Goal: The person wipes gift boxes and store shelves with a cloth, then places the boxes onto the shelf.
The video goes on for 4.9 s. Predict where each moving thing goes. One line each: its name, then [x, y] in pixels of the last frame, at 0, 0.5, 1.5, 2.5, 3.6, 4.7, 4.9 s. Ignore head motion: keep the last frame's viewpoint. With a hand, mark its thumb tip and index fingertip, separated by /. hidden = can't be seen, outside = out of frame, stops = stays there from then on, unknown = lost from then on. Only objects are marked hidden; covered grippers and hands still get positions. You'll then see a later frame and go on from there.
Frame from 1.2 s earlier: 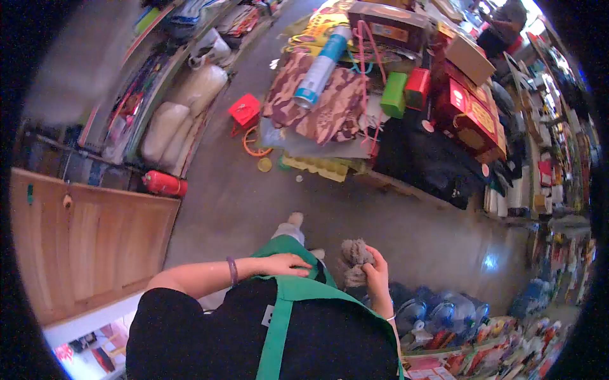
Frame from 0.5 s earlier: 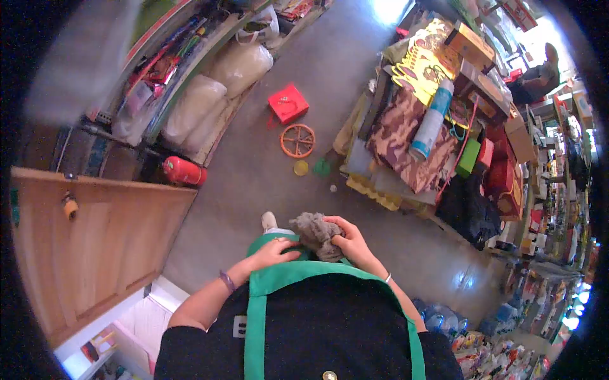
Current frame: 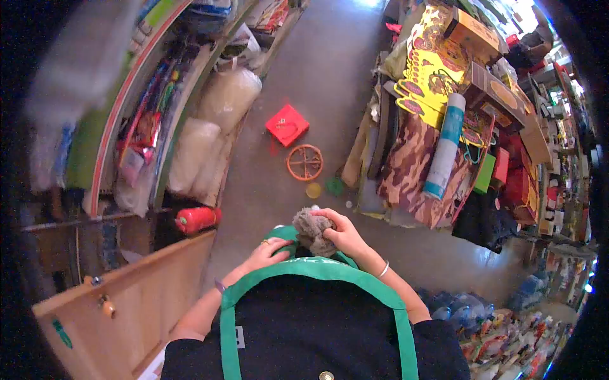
grey-brown cloth: [313, 231] [298, 116] [435, 19] [462, 28] [452, 21] outside hidden
gold gift box with brown top and ribbon: [473, 36] [473, 36] [473, 36] [477, 33] [469, 33] [428, 4] [430, 13]
left hand: [287, 255]/[290, 243] [262, 143]/[269, 140] [363, 8]/[361, 14] [459, 12]/[455, 22] [448, 14]/[454, 22] [445, 4]/[448, 15] [447, 11]/[449, 21]
right hand: [325, 235]/[311, 215] [307, 122]/[299, 102] [439, 26]/[436, 16] [470, 25]/[473, 34] [462, 23]/[467, 32] outside outside/[412, 2]

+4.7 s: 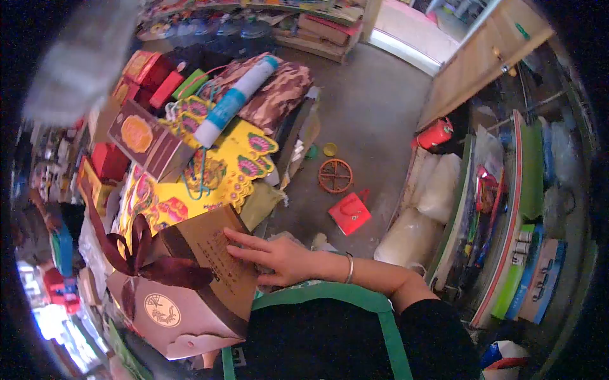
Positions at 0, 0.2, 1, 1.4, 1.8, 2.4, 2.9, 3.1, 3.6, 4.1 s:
grey-brown cloth: [283, 238] hidden hidden hidden [393, 22] outside outside outside outside outside
gold gift box with brown top and ribbon: [186, 280] [195, 249] [267, 83] [348, 18] outside outside outside outside hidden outside
left hand: [150, 297]/[150, 282] [153, 279]/[155, 266] [225, 135]/[232, 129] [307, 59]/[307, 60] [323, 27]/[323, 30] outside outside outside outside outside
right hand: [264, 281]/[231, 246] [279, 254]/[251, 211] [306, 108]/[295, 84] [380, 49]/[364, 36] [387, 20]/[370, 6] outside unknown

